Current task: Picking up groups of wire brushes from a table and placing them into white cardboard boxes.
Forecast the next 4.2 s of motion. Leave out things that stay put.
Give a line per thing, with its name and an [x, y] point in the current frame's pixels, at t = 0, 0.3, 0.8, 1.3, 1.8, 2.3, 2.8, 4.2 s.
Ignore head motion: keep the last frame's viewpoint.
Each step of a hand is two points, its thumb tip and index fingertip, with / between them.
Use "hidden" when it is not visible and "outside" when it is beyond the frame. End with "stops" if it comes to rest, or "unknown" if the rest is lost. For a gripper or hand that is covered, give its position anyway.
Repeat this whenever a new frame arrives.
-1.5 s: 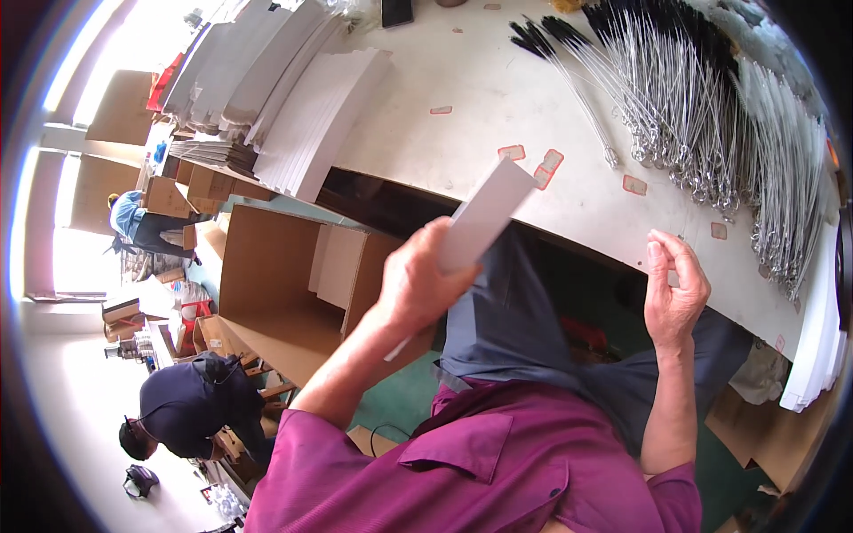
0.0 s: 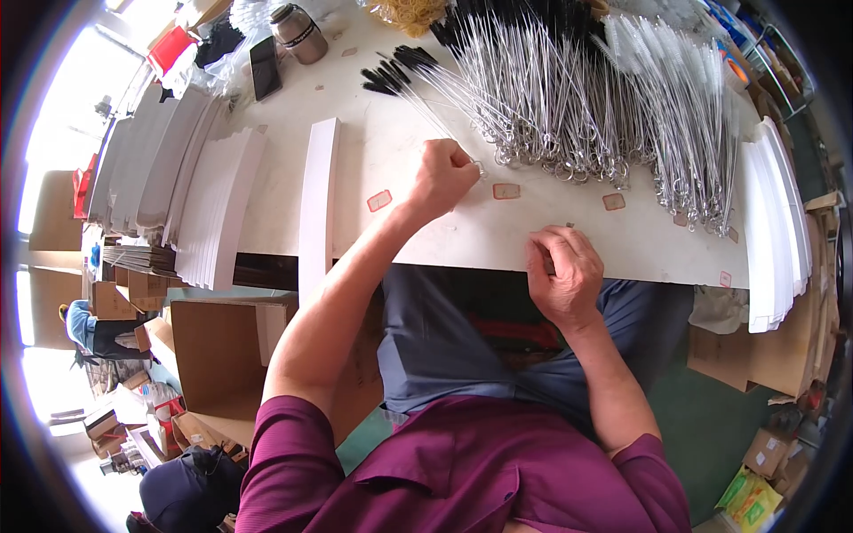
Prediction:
bunch of black-bristled wire brushes: [429, 117] [400, 114] [339, 86] [516, 183] [631, 192] [687, 200] [708, 211] [708, 207]
left hand: [469, 167]/[460, 171] [410, 158]/[403, 160] [292, 109]/[289, 119] [505, 325]/[499, 339] [538, 313]/[535, 312] [578, 321]/[574, 330] [625, 232]/[618, 226] [648, 186]/[647, 187]
right hand: [535, 242]/[537, 239] [535, 238]/[538, 235] [477, 185]/[459, 205] [545, 185]/[472, 197] [634, 196]/[590, 189] [681, 215]/[657, 201] [699, 225]/[681, 218] [695, 229]/[678, 222]

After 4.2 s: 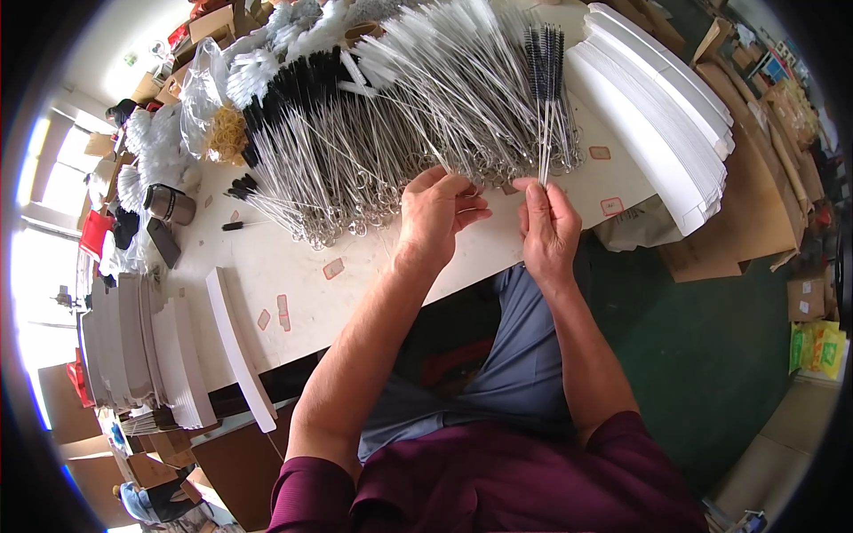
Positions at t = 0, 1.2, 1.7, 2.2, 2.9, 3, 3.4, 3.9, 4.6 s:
bunch of black-bristled wire brushes: [545, 149] [523, 142] [459, 106] [464, 104] [285, 254] [254, 261] [307, 289] [353, 315] [359, 315]
bunch of white-bristled wire brushes: [416, 131] [400, 142] [387, 136] [300, 216] [273, 349] [266, 347] [304, 333] [337, 340] [336, 343]
left hand: [463, 177]/[465, 177] [422, 224]/[438, 220] [406, 231]/[414, 227] [199, 274]/[221, 253] [184, 322]/[204, 313] [179, 313]/[200, 304] [212, 299]/[233, 292] [251, 313]/[267, 302] [259, 319]/[267, 335]
right hand: [533, 184]/[515, 189] [516, 168]/[498, 182] [453, 111]/[442, 127] [461, 108]/[449, 124] [303, 248]/[305, 275] [295, 279]/[302, 310] [352, 325]/[355, 349] [390, 344]/[389, 360] [398, 344]/[397, 357]

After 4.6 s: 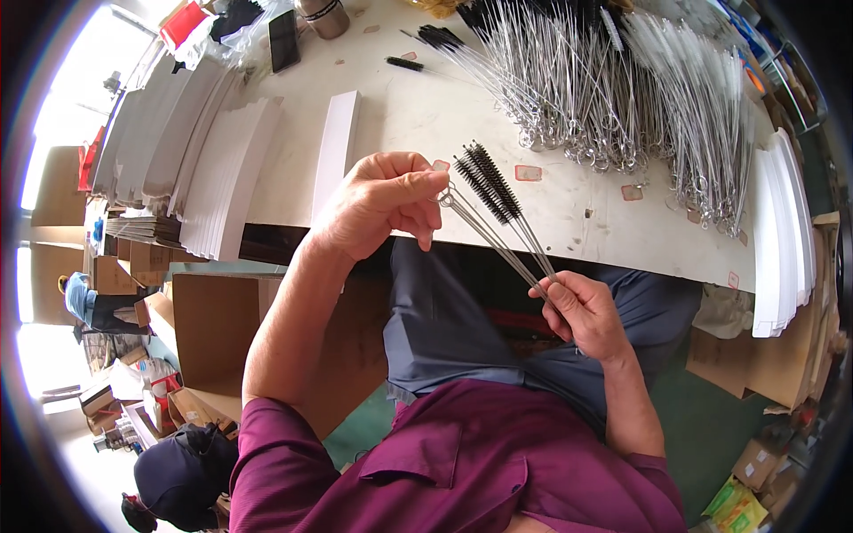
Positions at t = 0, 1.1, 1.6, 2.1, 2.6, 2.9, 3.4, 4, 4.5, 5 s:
long white cardboard box: [329, 176] [329, 176] [329, 176] [329, 176] [329, 176] [329, 176] [337, 182] [282, 191] [317, 188] [332, 191]
bunch of black-bristled wire brushes: [522, 233] [509, 244] [519, 237] [510, 252] [517, 249] [508, 250] [510, 252] [498, 261] [476, 295] [488, 280]
bunch of white-bristled wire brushes: [504, 248] [500, 248] [514, 247] [506, 261] [512, 255] [504, 256] [505, 256] [494, 268] [475, 304] [487, 290]
left hand: [440, 171]/[431, 194] [430, 184]/[430, 189] [467, 247]/[469, 237] [520, 248]/[522, 259] [474, 256]/[468, 252] [337, 225]/[290, 204] [339, 241]/[303, 208] [325, 188]/[331, 169] [381, 187]/[388, 169] [399, 198]/[419, 189]
right hand: [552, 284]/[534, 295] [537, 291]/[525, 283] [545, 286]/[531, 285] [536, 301]/[521, 305] [536, 278]/[525, 276] [528, 277]/[516, 277] [526, 278]/[519, 279] [521, 291]/[511, 292] [508, 316]/[503, 323] [516, 300]/[511, 312]

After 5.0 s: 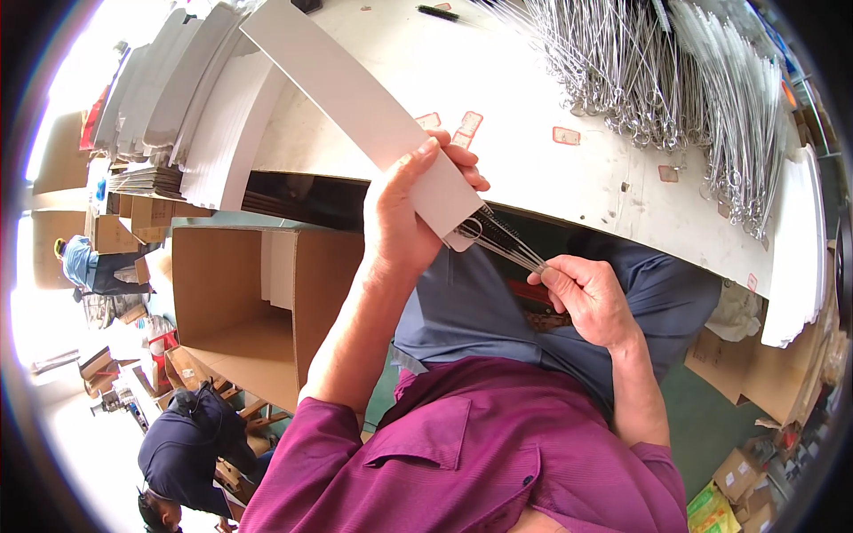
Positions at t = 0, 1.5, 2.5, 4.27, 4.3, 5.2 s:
long white cardboard box: [363, 115] [472, 292] [492, 275] [549, 282] [549, 282] [542, 285]
bunch of black-bristled wire brushes: [513, 245] [559, 297] [561, 267] hidden hidden hidden
bunch of white-bristled wire brushes: [510, 256] [660, 289] [581, 260] hidden hidden hidden
left hand: [427, 144]/[449, 139] [493, 304]/[503, 272] [514, 287]/[507, 259] [541, 307]/[549, 245] [540, 307]/[550, 247] [538, 303]/[538, 252]
right hand: [542, 270]/[534, 282] [546, 283]/[564, 261] [582, 253]/[586, 239] [570, 279]/[570, 249] [570, 279]/[569, 251] [547, 273]/[549, 268]

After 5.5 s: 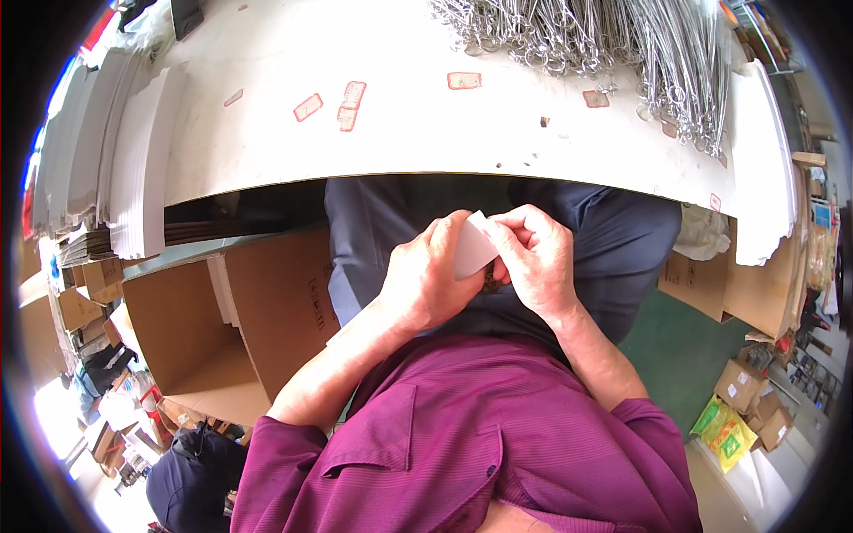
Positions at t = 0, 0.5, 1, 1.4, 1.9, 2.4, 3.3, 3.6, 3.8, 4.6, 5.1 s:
long white cardboard box: [471, 248] [465, 246] [456, 245] [438, 248] [236, 238] [148, 154] [159, 148] stops
flat white cardboard box: hidden hidden hidden hidden hidden hidden hidden [775, 170] [775, 170] [787, 148] [482, 128]
left hand: [478, 266]/[465, 214] [478, 265]/[462, 212] [469, 260]/[452, 211] [476, 265]/[455, 211] [290, 233]/[280, 215] [177, 142]/[167, 144] [309, 114]/[304, 95] [307, 111]/[307, 93] [306, 112]/[306, 94] [306, 113]/[303, 98] [439, 219]/[445, 182]
right hand: [488, 222]/[490, 230] [484, 230]/[483, 231] [460, 254]/[469, 209] [477, 240]/[474, 202] [499, 162]/[496, 145] [501, 138]/[500, 133] [690, 182]/[707, 169] [727, 227]/[752, 214] [731, 228]/[753, 214] [750, 211]/[784, 210] [564, 211]/[575, 162]

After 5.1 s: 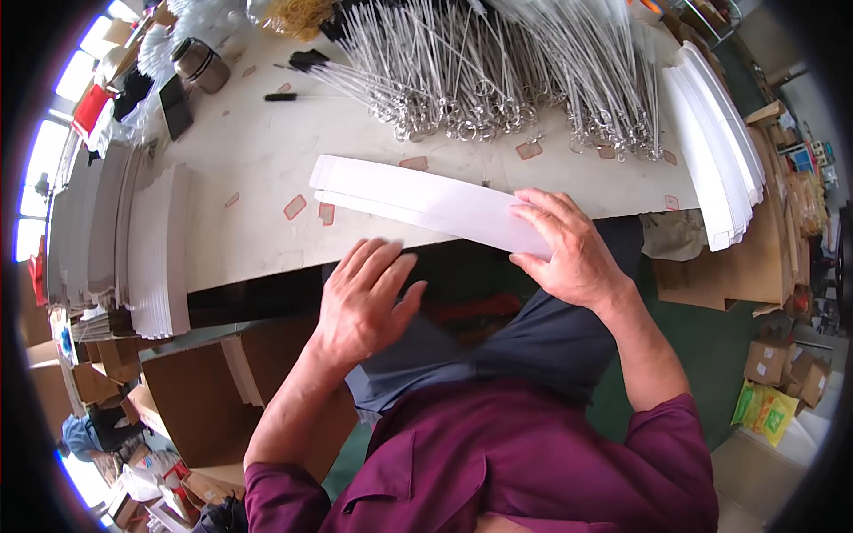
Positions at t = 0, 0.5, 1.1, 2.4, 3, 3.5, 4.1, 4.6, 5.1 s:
flat white cardboard box: [437, 201] [396, 241] [379, 238] [363, 247] [366, 244] [378, 251] [389, 246] [389, 252] [405, 231]
left hand: [413, 286]/[409, 255] [453, 263]/[457, 201] [433, 247]/[429, 192] [428, 243]/[433, 202] [441, 245]/[436, 198] [447, 259]/[446, 204] [441, 263]/[436, 205] [439, 267]/[433, 212] [414, 258]/[403, 200]
right hand: [521, 256]/[518, 212] [484, 264]/[472, 216] [488, 236]/[498, 195] [474, 235]/[463, 233] [487, 232]/[488, 201] [475, 256]/[468, 202] [488, 255]/[482, 202] [469, 261]/[463, 203] [478, 245]/[476, 184]

